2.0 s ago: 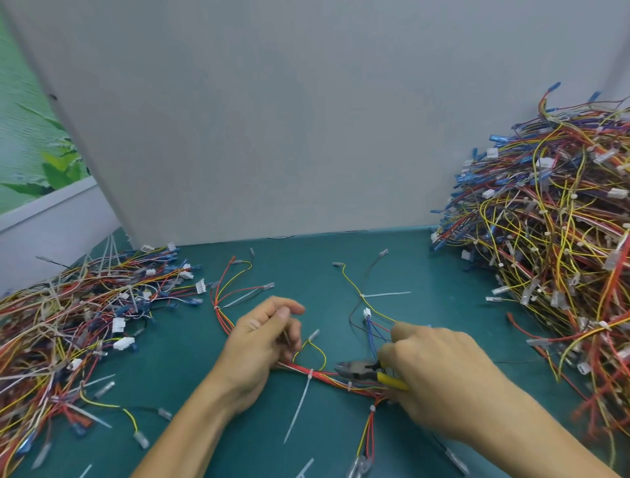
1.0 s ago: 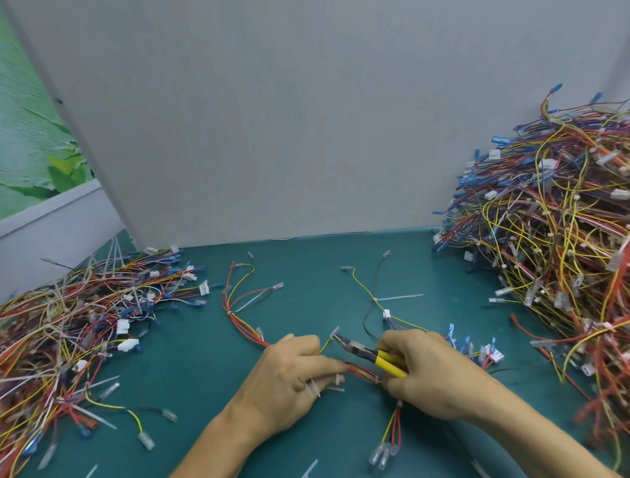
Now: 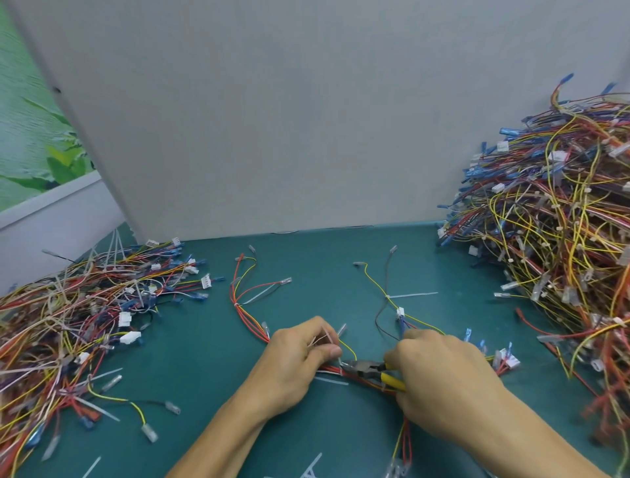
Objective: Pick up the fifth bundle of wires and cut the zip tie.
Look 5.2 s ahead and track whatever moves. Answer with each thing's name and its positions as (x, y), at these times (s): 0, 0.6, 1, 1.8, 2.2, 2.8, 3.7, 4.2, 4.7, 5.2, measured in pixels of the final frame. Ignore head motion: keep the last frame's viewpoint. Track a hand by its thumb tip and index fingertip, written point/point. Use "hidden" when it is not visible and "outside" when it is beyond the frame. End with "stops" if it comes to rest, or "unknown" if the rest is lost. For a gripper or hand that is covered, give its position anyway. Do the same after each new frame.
yellow-handled wire cutters: (382, 376) (377, 379) (367, 365) (411, 351) (414, 388) (370, 362) (365, 372) (364, 370) (361, 371) (361, 374)
red and yellow wire bundle: (356, 379) (359, 384) (347, 377) (384, 350) (372, 392) (372, 384) (361, 382) stops
bunch of cut white zip tie tails: (323, 341) (323, 344) (289, 314) (316, 359) (313, 358) (308, 343) stops
left hand: (335, 347)/(336, 350) (335, 348)/(336, 355) (297, 317)/(298, 313) (312, 355)/(325, 337) (327, 364)/(323, 370) (324, 349)/(316, 358) stops
right hand: (399, 371)/(395, 367) (410, 372)/(407, 377) (381, 367)/(383, 363) (429, 372)/(433, 362) (434, 406)/(444, 395) (380, 366)/(383, 346) (384, 363)/(369, 351) (380, 363)/(369, 347) (382, 360)/(369, 352) (385, 360)/(376, 359)

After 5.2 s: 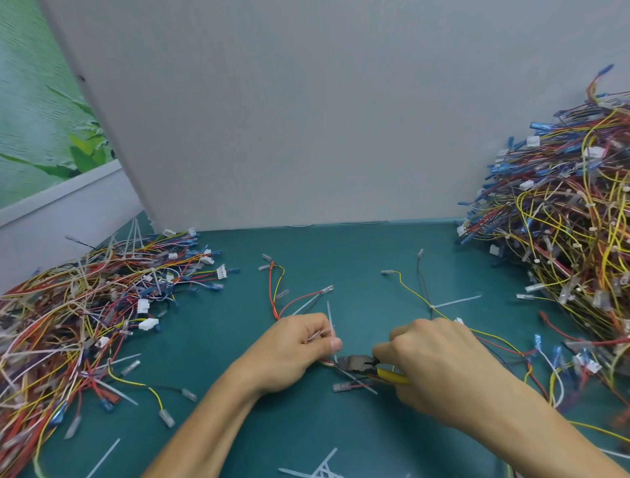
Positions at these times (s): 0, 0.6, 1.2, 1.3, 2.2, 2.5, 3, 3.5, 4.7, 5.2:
yellow-handled wire cutters: (377, 371) (355, 357) (379, 402) (379, 402) (375, 321) (383, 309) (382, 306) (363, 346) (359, 347) (348, 361)
red and yellow wire bundle: (374, 380) (354, 374) (345, 393) (344, 393) (354, 449) (359, 441) (385, 428) (385, 423) (381, 439) (380, 452)
bunch of cut white zip tie tails: (320, 335) (240, 301) (267, 312) (280, 309) (287, 305) (303, 315) (290, 308) (286, 308) hidden (302, 325)
left hand: (338, 340)/(329, 351) (245, 286)/(252, 290) (300, 311)/(293, 314) (309, 311)/(302, 310) (328, 324)/(306, 330) (348, 342)/(329, 318) (330, 315)/(323, 317) (322, 311)/(317, 316) (320, 303)/(306, 276) (324, 326)/(326, 332)
right hand: (403, 358)/(393, 356) (357, 360)/(357, 340) (400, 405)/(373, 381) (400, 408)/(375, 386) (337, 331)/(354, 326) (345, 319)/(362, 310) (367, 307)/(378, 310) (369, 348)/(376, 350) (377, 347)/(374, 347) (369, 358)/(362, 358)

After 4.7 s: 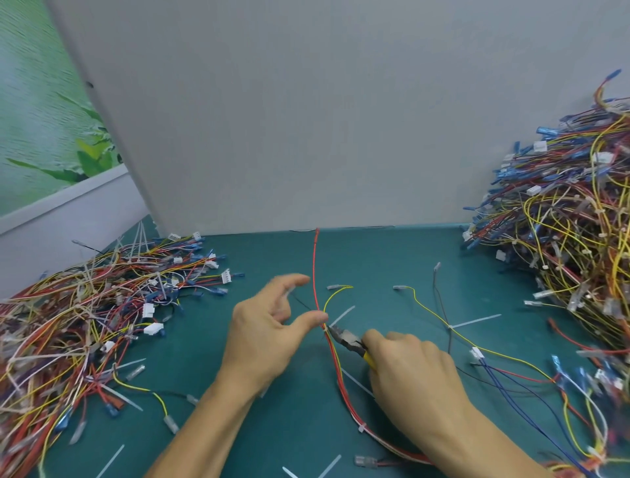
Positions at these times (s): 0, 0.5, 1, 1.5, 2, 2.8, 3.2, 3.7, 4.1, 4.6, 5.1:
yellow-handled wire cutters: (365, 354) (354, 368) (402, 324) (436, 317) (400, 316) (396, 319) (389, 325) (386, 328) (413, 342) (406, 350) (404, 354)
red and yellow wire bundle: (389, 448) (387, 461) (405, 465) (401, 461) (345, 443) (335, 434) (335, 436) (335, 437) (339, 447) stops
bunch of cut white zip tie tails: hidden (307, 331) (275, 278) (249, 298) (262, 289) (343, 338) (337, 334) stops
left hand: (326, 309)/(312, 281) (330, 332)/(332, 339) (282, 281)/(282, 302) (266, 296)/(261, 284) (285, 274)/(309, 278) (354, 332)/(360, 345) (356, 331)/(370, 339) (362, 338)/(363, 343) (353, 329)/(359, 337) (355, 333)/(361, 343) (356, 336)/(360, 345)
right hand: (383, 354)/(381, 354) (375, 365)/(368, 365) (408, 326)/(412, 322) (445, 321)/(447, 316) (392, 319)/(394, 316) (370, 331)/(385, 330) (367, 343)/(377, 337) (365, 342)/(368, 337) (435, 340)/(414, 341) (429, 342)/(413, 344) (431, 342)/(413, 342)

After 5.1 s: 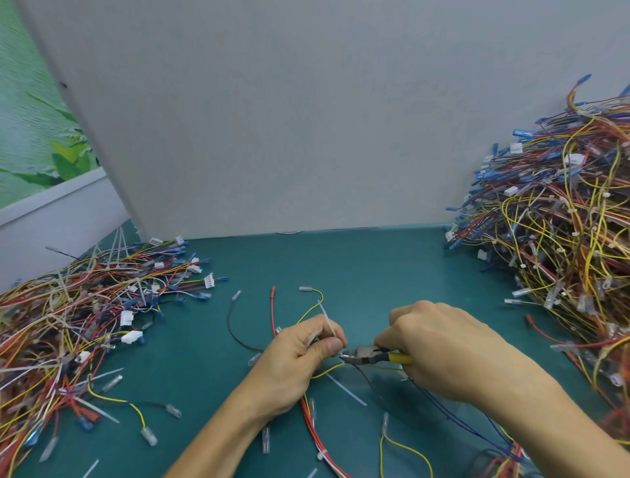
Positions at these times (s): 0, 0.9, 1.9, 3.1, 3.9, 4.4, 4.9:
yellow-handled wire cutters: (387, 356) (390, 354) (391, 321) (389, 312) (426, 349) (417, 318) (415, 294)
red and yellow wire bundle: (322, 453) (323, 455) (384, 335) (366, 402) (347, 388) (354, 382) (341, 369)
bunch of cut white zip tie tails: (316, 338) (309, 306) (362, 397) (345, 456) (345, 456) (345, 456) hidden
left hand: (338, 339)/(342, 348) (324, 319)/(324, 324) (352, 399)/(357, 409) (284, 324)/(285, 326) (274, 328)/(274, 317) (284, 311)/(284, 299) (281, 281)/(280, 267)
right hand: (412, 343)/(395, 344) (388, 373)/(402, 355) (391, 330)/(385, 316) (368, 316)/(379, 314) (413, 354)/(432, 349) (433, 341)/(427, 325) (385, 299)/(393, 299)

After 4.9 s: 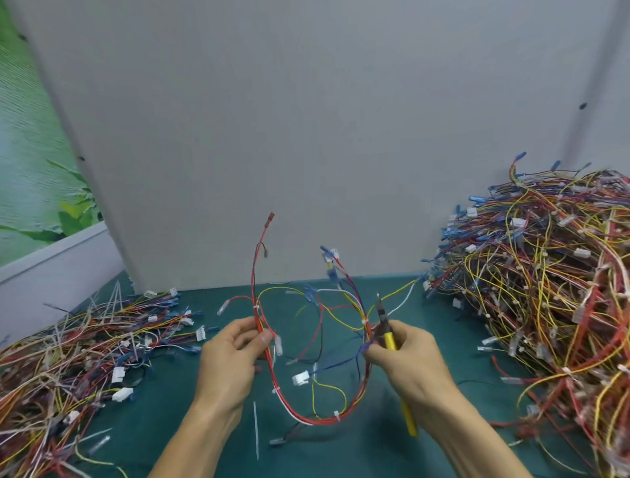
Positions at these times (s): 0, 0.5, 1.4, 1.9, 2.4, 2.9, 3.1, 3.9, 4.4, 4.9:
yellow-handled wire cutters: (391, 345) (420, 317) (415, 309) (410, 315) (423, 319) (454, 309) (463, 303) (380, 312) (343, 340) (339, 339)
red and yellow wire bundle: (325, 421) (322, 358) (325, 380) (324, 381) (328, 362) (342, 331) (355, 344) (339, 342) (304, 321) (307, 308)
left hand: (270, 334)/(269, 321) (245, 309)/(243, 300) (273, 328)/(278, 325) (248, 303)/(257, 310) (236, 299)/(252, 297) (260, 320)/(253, 312) (278, 335)/(274, 330) (361, 363)/(360, 317) (318, 302)/(320, 308) (320, 311)/(322, 306)
right hand: (365, 350)/(371, 350) (385, 307)/(392, 311) (381, 302)/(381, 302) (373, 308)/(376, 312) (387, 307)/(393, 313) (423, 284)/(429, 300) (434, 275)/(437, 289) (336, 318)/(351, 314) (317, 338)/(312, 312) (319, 327)/(316, 330)

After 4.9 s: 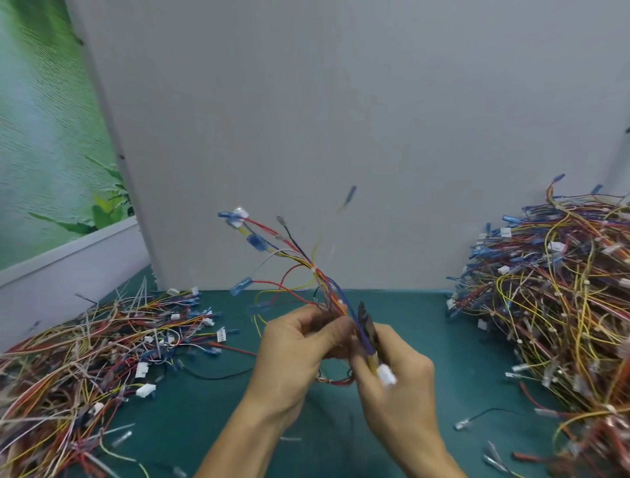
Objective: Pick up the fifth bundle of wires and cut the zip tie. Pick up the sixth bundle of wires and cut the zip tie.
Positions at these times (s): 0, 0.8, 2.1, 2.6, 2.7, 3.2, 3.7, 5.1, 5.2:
yellow-handled wire cutters: (371, 355) outside hidden hidden hidden hidden (356, 414) stops
red and yellow wire bundle: (340, 320) outside hidden hidden hidden hidden hidden hidden hidden
red and yellow wire bundle: hidden hidden hidden hidden hidden hidden (133, 336) (129, 317) (124, 316)
left hand: (355, 324)/(355, 319) (378, 467)/(374, 452) unknown
right hand: (351, 341)/(348, 343) outside unknown

